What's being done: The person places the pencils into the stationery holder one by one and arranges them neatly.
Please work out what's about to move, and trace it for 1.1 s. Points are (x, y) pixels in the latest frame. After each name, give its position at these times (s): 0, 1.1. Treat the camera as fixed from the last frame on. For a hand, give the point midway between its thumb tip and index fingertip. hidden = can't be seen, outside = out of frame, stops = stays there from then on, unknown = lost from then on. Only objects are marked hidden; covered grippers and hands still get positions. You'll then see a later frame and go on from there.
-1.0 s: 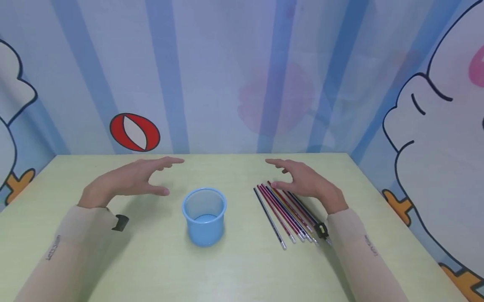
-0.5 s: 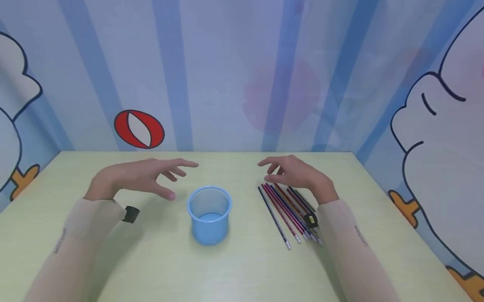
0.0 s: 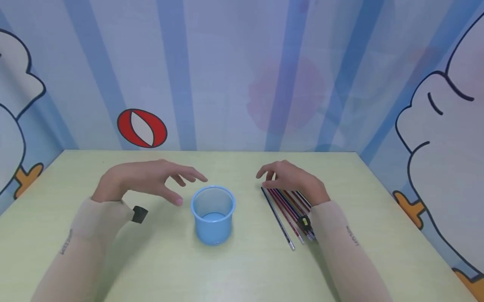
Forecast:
left hand: (199, 189) (199, 203)
right hand: (258, 181) (255, 191)

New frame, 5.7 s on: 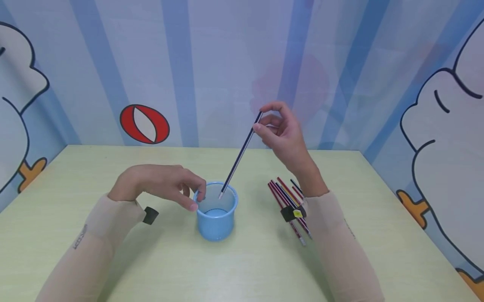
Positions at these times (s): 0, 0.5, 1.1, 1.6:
dark blue striped pencil: (240, 155) (230, 172) (219, 185) (212, 191)
right hand: (256, 122) (238, 136) (220, 153) (214, 160)

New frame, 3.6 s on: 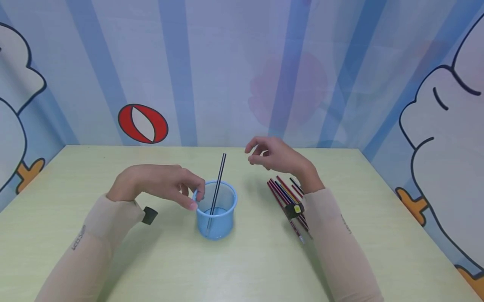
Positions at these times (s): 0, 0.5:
right hand: (247, 157) (256, 167)

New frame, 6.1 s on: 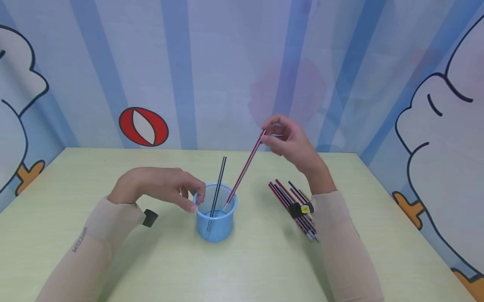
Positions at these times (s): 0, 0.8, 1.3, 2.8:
red striped pencil: (244, 170) (225, 193) stops
right hand: (260, 137) (235, 161) (236, 162) (262, 160)

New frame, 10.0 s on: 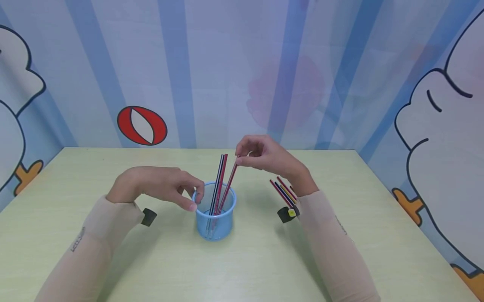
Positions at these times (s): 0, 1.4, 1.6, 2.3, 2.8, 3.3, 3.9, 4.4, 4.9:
right hand: (237, 159) (253, 160) (255, 162) (264, 174) (268, 177) (267, 179) (263, 182) (260, 184) (256, 179)

